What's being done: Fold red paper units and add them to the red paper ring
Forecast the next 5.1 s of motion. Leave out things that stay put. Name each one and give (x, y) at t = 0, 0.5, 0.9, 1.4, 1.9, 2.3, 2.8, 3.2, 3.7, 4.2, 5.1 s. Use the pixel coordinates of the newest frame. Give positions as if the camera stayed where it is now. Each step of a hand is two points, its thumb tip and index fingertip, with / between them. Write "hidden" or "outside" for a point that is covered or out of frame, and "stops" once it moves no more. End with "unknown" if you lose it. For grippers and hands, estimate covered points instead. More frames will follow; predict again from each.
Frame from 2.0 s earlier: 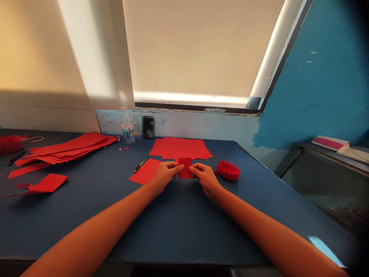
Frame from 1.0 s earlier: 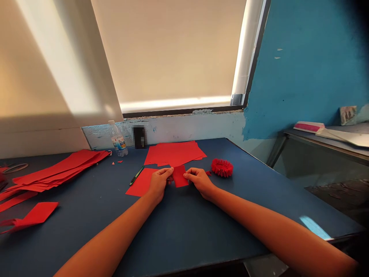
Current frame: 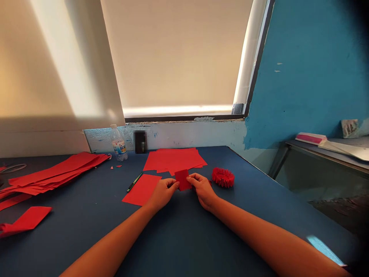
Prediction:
small red paper piece: (183, 180) (183, 179) (184, 178) (184, 175) (183, 181) (181, 184) (180, 205) (174, 244) (167, 246) (173, 226) (167, 232)
left hand: (180, 182)/(182, 189) (181, 182)/(181, 190) (181, 181)/(182, 190) (180, 180)/(179, 191) (177, 181)/(179, 181) (178, 184)/(179, 187) (170, 200)/(170, 208) (167, 232)/(168, 226) (158, 230)/(164, 238) (169, 241)/(159, 213) (158, 226)/(142, 206)
right hand: (187, 176)/(188, 180) (187, 177)/(187, 180) (187, 175)/(188, 179) (188, 175)/(189, 179) (182, 184)/(183, 170) (183, 184)/(181, 185) (184, 195)/(185, 199) (175, 225)/(182, 234) (177, 218)/(181, 225) (176, 216)/(176, 214) (176, 234)/(170, 223)

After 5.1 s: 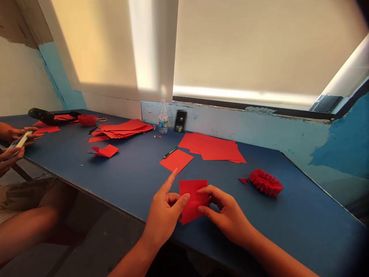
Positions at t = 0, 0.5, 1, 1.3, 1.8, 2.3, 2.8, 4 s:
small red paper piece: (193, 200) (196, 192) (197, 197) (196, 202) (196, 207) (201, 207) (197, 207) (195, 200)
left hand: (188, 191)/(176, 171) (187, 199)/(190, 189) (191, 198)/(191, 197) (191, 198)/(193, 196) (195, 199)/(197, 204) (191, 196)/(192, 201) (192, 195)/(196, 199) (185, 187)/(185, 180)
right hand: (200, 206)/(197, 195) (202, 200)/(199, 185) (201, 200)/(198, 194) (202, 199)/(201, 197) (201, 201)/(198, 204) (205, 197)/(205, 204) (204, 197)/(203, 204) (204, 206)/(210, 195)

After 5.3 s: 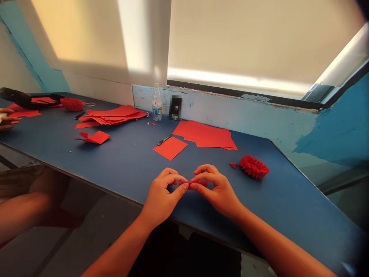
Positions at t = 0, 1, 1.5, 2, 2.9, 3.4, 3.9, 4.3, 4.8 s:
left hand: (186, 183)/(188, 185) (181, 176)/(184, 180) (184, 180)/(189, 181) (185, 177)/(189, 180) (186, 183)/(187, 174) (189, 186)/(191, 190) (186, 183)/(188, 188) (184, 181)/(186, 187) (182, 177)/(183, 174)
right hand: (193, 184)/(192, 184) (204, 170)/(205, 179) (203, 166)/(206, 178) (205, 170)/(204, 170) (194, 183)/(191, 177) (192, 186)/(191, 190) (199, 178)/(201, 185) (207, 166)/(206, 176) (189, 194)/(189, 172)

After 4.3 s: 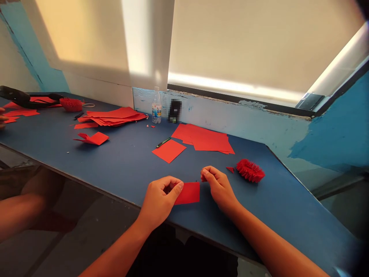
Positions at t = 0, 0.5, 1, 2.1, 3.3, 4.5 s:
small red paper piece: (187, 193) (185, 189) (185, 186) (188, 189) (192, 195) (192, 195)
left hand: (182, 184)/(184, 190) (180, 180)/(181, 177) (183, 183)/(183, 176) (182, 183)/(188, 179) (178, 194)/(188, 186) (177, 193)/(187, 187)
right hand: (204, 170)/(204, 179) (187, 197)/(187, 174) (189, 186)/(185, 184) (198, 179)/(195, 170) (200, 182)/(194, 185) (202, 185)/(197, 190)

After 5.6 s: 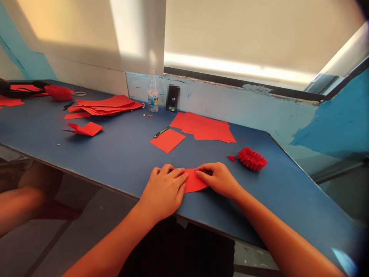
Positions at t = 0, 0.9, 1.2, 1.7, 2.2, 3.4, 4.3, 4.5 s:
small red paper piece: (192, 180) (193, 180) (192, 175) (190, 175) (197, 174) (197, 167) (191, 174) (193, 172)
small red paper piece: hidden hidden hidden hidden (182, 174) (182, 174) (180, 165) (179, 162)
left hand: (185, 183)/(191, 176) (185, 183)/(191, 177) (183, 180)/(189, 175) (183, 181)/(190, 178) (183, 181)/(191, 179) (183, 183)/(190, 181) (188, 170)/(188, 165) (187, 169)/(191, 172)
right hand: (200, 172)/(195, 175) (202, 172)/(198, 177) (200, 173)/(194, 173) (199, 172)/(198, 180) (201, 172)/(199, 181) (202, 173)/(197, 169) (197, 179)/(188, 179) (194, 179)/(188, 180)

